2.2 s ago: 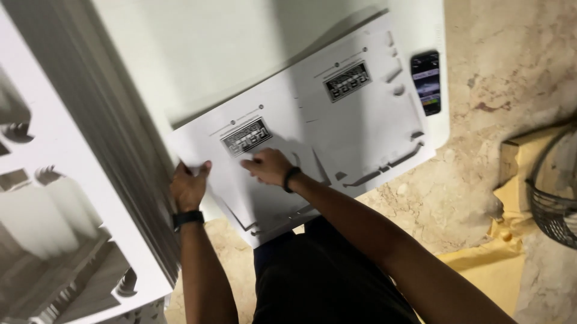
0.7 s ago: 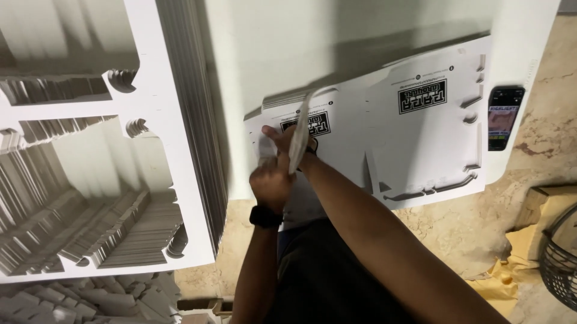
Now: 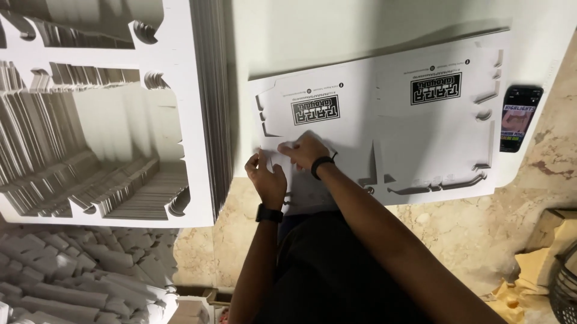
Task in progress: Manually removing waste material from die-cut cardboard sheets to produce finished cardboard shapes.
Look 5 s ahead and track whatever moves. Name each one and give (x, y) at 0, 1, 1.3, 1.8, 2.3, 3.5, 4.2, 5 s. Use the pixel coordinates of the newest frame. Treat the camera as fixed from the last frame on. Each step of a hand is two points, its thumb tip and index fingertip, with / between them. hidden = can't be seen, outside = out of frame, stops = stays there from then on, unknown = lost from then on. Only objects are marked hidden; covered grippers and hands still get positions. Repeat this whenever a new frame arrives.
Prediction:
left hand: (275, 168)/(261, 150) (266, 154)/(261, 153) (269, 159)/(264, 155) (274, 154)/(260, 149) (269, 149)/(265, 149) stops

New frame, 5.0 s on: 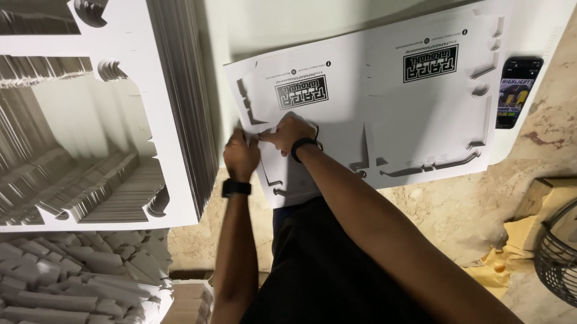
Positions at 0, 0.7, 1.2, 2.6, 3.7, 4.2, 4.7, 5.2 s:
stack of white die-cut cardboard sheets: (367, 108) (368, 106) (371, 110) (370, 110) (373, 102) (380, 100) (378, 104) (381, 110)
bunch of white printed cardboard blanks: (308, 121) (308, 121) (313, 123) (310, 114) stops
left hand: (257, 135)/(248, 136) (263, 138)/(248, 137) (271, 158)/(253, 149) (254, 134)/(235, 128) (367, 92)/(338, 35) (372, 91)/(337, 38) (368, 81)/(344, 41) (358, 62)/(344, 35)
right hand: (261, 135)/(276, 145) (275, 139)/(280, 148) (277, 147)/(282, 146) (340, 28)/(345, 24) (334, 25)/(328, 25) (347, 44)/(343, 42) (363, 45)/(381, 29) (372, 60)/(377, 58)

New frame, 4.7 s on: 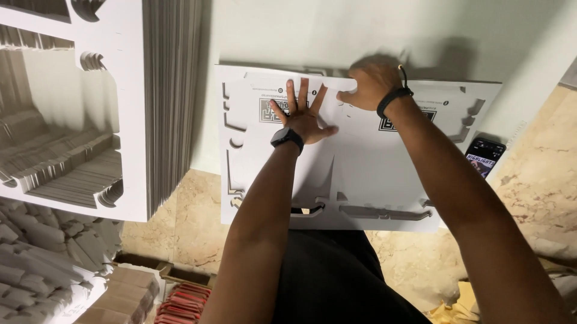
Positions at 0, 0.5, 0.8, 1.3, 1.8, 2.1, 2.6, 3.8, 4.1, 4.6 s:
stack of white die-cut cardboard sheets: (341, 151) (341, 159) (339, 167) (336, 146) (336, 141) (337, 138) (332, 138) (327, 156) (326, 158) (323, 186)
bunch of white printed cardboard blanks: (281, 140) (281, 141) (281, 141) (280, 143) (287, 145) (285, 142) (287, 144) (276, 142) (271, 140) (269, 142)
left hand: (336, 129)/(323, 87) (330, 109)/(324, 83) (332, 109)/(325, 83) (329, 111)/(314, 80) (321, 141)/(311, 106) (315, 141)/(304, 104) (319, 147)/(307, 106) (319, 150)/(297, 101) (320, 153)/(296, 101) (320, 153)/(292, 101)
right hand: (337, 96)/(358, 87) (342, 112)/(346, 111) (344, 153)/(348, 150) (413, 151)/(430, 137) (417, 210)/(430, 211) (408, 215)/(418, 213) (406, 217)/(407, 212) (417, 200)/(422, 191) (416, 202)/(423, 198) (358, 222)/(371, 222)

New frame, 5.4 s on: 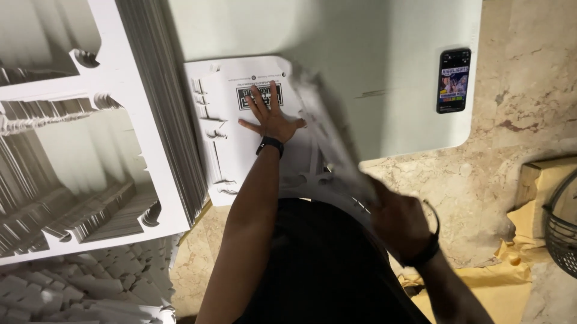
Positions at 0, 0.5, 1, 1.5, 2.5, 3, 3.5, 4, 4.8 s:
stack of white die-cut cardboard sheets: (311, 140) (319, 138) (315, 144) (323, 136) (333, 142) (324, 121) (321, 118) (322, 129) (354, 122)
bunch of white printed cardboard blanks: (261, 126) (264, 129) (264, 129) (266, 129) (250, 129) (268, 120) (263, 122) (256, 133) (258, 137)
left hand: (299, 122)/(271, 86) (314, 140)/(283, 97) (312, 138)/(283, 98) (306, 133)/(282, 97) (275, 117)/(260, 95) (250, 186)/(224, 190) (242, 190)/(242, 196) (241, 197)/(235, 203) (257, 173)/(266, 179)
right hand: (368, 201)/(362, 184) (379, 166)/(393, 171) (360, 204)/(363, 182) (398, 177)/(413, 181) (434, 223)/(448, 234) (421, 130)/(425, 122) (403, 126)/(416, 110) (319, 182)/(320, 157) (324, 161)/(325, 151)

